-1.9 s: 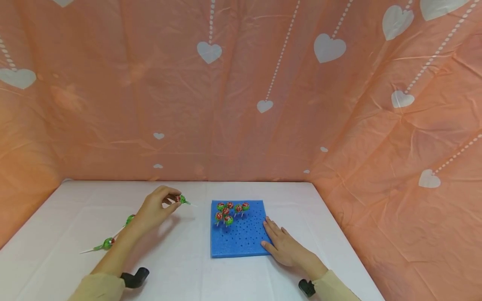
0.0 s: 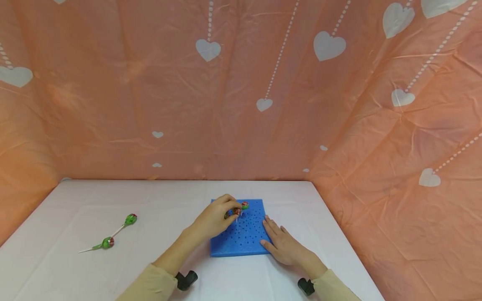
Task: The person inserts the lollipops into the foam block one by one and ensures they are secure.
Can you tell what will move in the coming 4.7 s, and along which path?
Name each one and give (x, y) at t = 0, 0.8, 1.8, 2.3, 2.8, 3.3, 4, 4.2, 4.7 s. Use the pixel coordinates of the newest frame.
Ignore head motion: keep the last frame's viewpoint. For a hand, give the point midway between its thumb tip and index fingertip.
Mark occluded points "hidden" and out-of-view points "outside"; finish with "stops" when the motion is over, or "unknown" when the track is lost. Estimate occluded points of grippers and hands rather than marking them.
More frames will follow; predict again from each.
left hand: (237, 213) (237, 216) (238, 217) (237, 219) (236, 220) (237, 218) (219, 208) (208, 205) (168, 205)

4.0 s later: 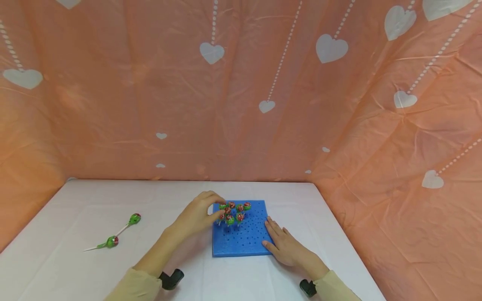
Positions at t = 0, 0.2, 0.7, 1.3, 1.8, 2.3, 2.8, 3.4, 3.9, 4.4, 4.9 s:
green and red wrapped lollipop: (135, 219) (135, 219) hidden hidden (136, 217) (136, 218) (136, 217) (149, 206) (170, 204) (191, 208) (208, 218)
left hand: (222, 208) (211, 205) (171, 205) (140, 213) (134, 218) (136, 219) (137, 217) (149, 207) (169, 204) (189, 208) (206, 219)

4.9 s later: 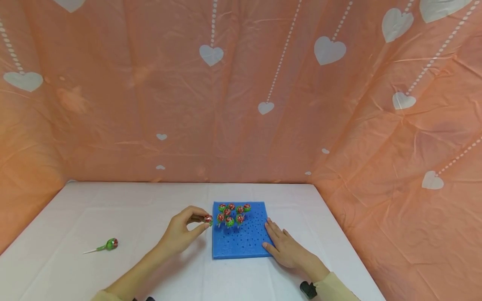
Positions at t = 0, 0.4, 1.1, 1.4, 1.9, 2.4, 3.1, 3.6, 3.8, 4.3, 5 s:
green and red wrapped lollipop: (207, 220) (218, 223) (224, 226) stops
left hand: (206, 221) (215, 225) (221, 229) (221, 230) (221, 232) (221, 233) (220, 229) (203, 224) (190, 222) (154, 220) (119, 238)

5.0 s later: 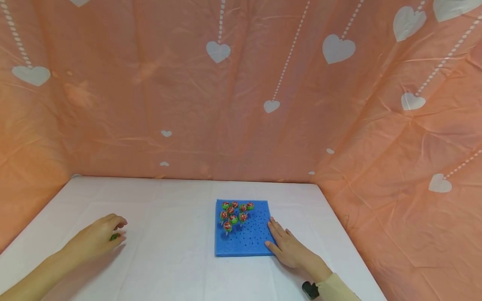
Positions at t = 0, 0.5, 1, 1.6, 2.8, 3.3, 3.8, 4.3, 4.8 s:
green and red wrapped lollipop: (115, 237) (116, 238) (116, 237) (126, 230) (182, 228) (200, 230) (214, 229) (229, 228) (236, 224)
left hand: (123, 233) (116, 241) (116, 241) (127, 233) (181, 231) (198, 233) (211, 232) (226, 230) (234, 225)

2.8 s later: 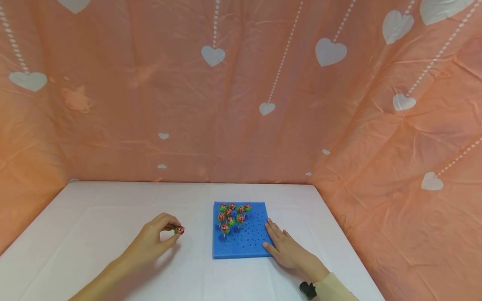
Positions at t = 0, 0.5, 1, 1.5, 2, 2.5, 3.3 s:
green and red wrapped lollipop: (179, 230) (197, 231) (211, 231) (225, 229) (233, 225) (235, 227) (235, 228)
left hand: (178, 233) (196, 235) (209, 233) (223, 231) (231, 227) (234, 229) (234, 231)

